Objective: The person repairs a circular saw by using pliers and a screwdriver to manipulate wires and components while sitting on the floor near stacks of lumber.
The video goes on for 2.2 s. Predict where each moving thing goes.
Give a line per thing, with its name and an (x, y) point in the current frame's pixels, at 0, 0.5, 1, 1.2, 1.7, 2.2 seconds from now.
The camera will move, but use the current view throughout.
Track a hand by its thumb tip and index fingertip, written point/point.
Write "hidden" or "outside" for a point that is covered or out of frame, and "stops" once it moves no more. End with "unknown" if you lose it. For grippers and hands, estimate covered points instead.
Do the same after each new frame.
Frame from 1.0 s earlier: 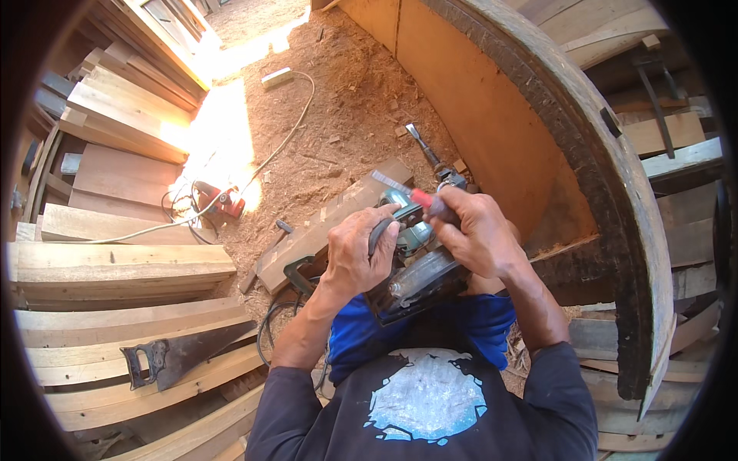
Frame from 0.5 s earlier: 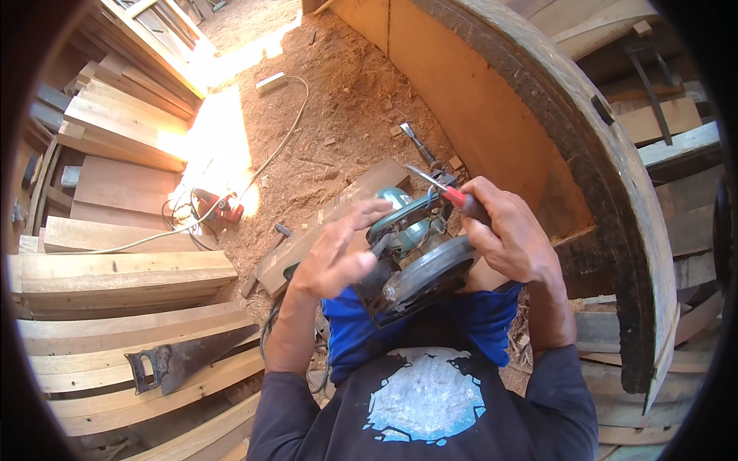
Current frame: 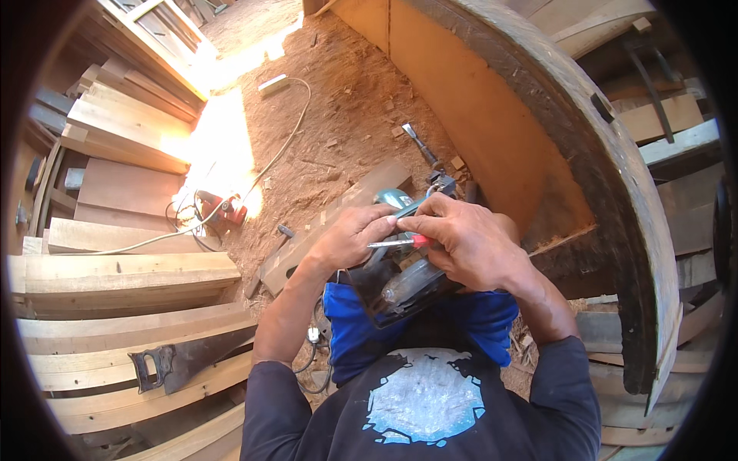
red-handled screwdriver: (420, 241) (404, 215) (407, 218) (408, 215) (441, 213) (441, 204)
left hand: (391, 221)/(397, 216) (391, 217)/(403, 216) (389, 220)/(398, 219) (389, 222)/(397, 215) (385, 220)/(400, 215) (398, 248)/(391, 226)
right hand: (426, 247)/(406, 225) (413, 229)/(412, 217) (409, 229)/(427, 211) (410, 226)/(425, 213) (435, 224)/(436, 218) (434, 216)/(429, 207)

